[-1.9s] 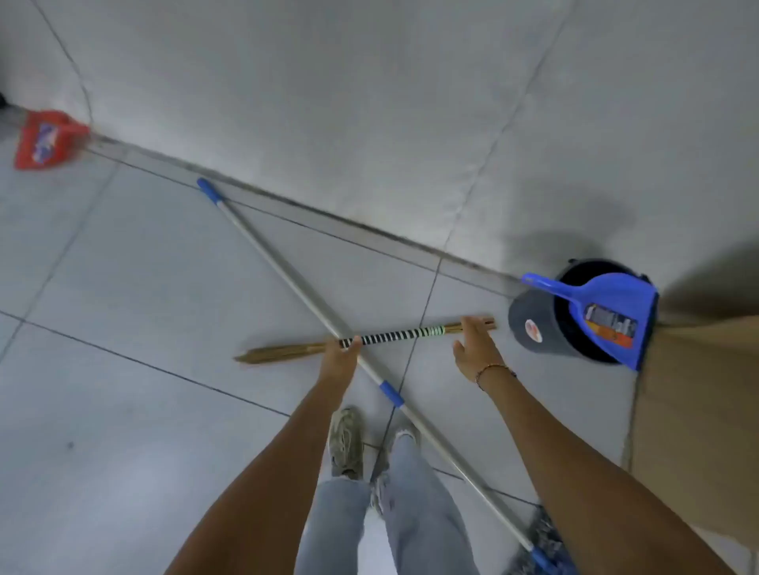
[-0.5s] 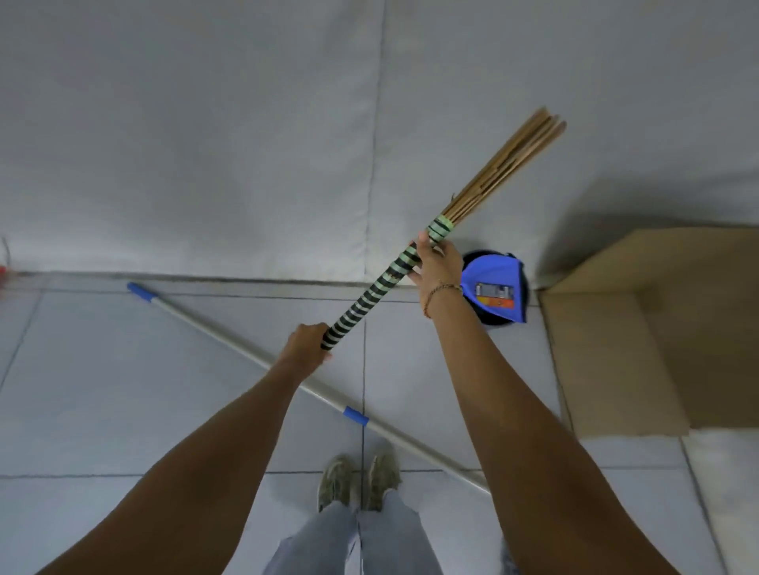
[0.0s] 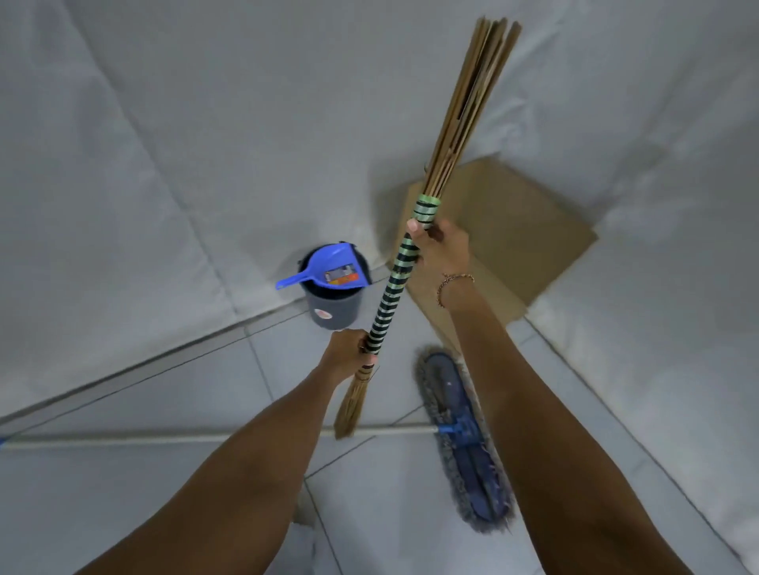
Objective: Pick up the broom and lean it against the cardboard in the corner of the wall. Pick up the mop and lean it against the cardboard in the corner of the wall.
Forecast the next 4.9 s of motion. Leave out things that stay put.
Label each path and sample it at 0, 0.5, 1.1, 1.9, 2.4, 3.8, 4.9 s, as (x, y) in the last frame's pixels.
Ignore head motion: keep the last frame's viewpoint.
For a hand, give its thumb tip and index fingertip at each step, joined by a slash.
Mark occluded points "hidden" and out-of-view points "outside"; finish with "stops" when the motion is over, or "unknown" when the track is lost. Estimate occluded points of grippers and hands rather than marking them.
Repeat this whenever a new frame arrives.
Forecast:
stick broom with striped green wrap: (397, 279) (523, 314) (539, 259) (528, 190) (514, 188) (473, 203) (473, 203)
left hand: (376, 362)/(370, 356) (571, 431)/(554, 414) (591, 321)/(576, 311) (591, 207)/(583, 206) (565, 192)/(559, 193) (501, 188)/(492, 187) (629, 331)/(620, 345)
right hand: (406, 221)/(412, 227) (673, 311)/(663, 302) (675, 202)/(669, 197) (643, 105)/(641, 102) (606, 100)/(600, 100) (517, 158)/(511, 160) (629, 304)/(615, 308)

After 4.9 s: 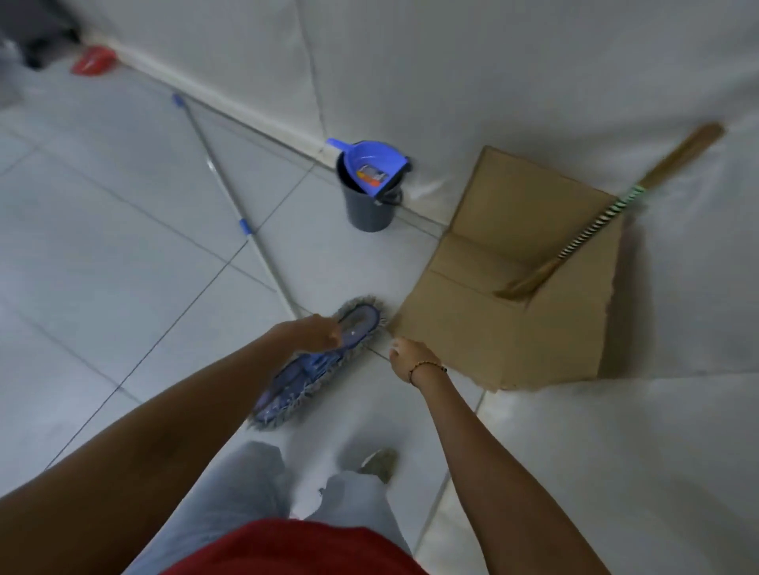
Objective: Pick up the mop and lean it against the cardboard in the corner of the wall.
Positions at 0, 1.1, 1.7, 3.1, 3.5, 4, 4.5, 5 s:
blue flat mop with white pole: (245, 228) (245, 228) (245, 228) (222, 200) (195, 86) (189, 14) (225, 48) (349, 58)
left hand: (335, 344)/(325, 350) (59, 206)/(77, 210) (98, 121)/(110, 128) (200, 154)/(206, 159) outside outside outside outside
right hand: (391, 349)/(395, 350) (131, 221)/(141, 236) (151, 135)/(158, 145) (228, 218)/(232, 219) (209, 125)/(219, 125) (211, 69)/(228, 68) (249, 101)/(253, 96) (351, 103)/(358, 107)

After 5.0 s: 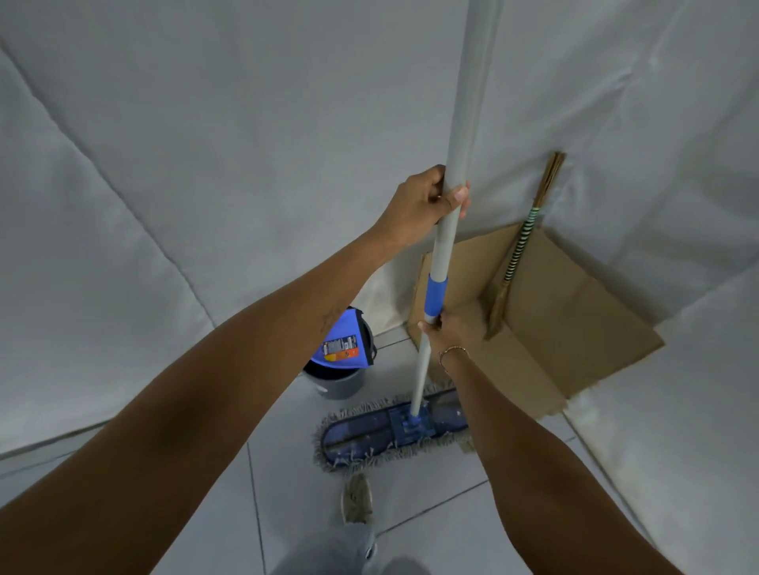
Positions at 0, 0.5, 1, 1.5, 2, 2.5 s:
blue flat mop with white pole: (435, 298) (481, 223) (521, 188) (507, 209) (507, 202) (552, 207)
left hand: (461, 189)/(460, 191) (506, 136)/(497, 140) (544, 116)/(535, 121) (523, 154)/(512, 155) (509, 154)/(509, 161) (504, 190)/(496, 210)
right hand: (422, 324)/(425, 321) (464, 257)/(465, 253) (503, 225)/(503, 224) (493, 242)/(492, 240) (501, 233)/(499, 236) (524, 229)/(522, 229)

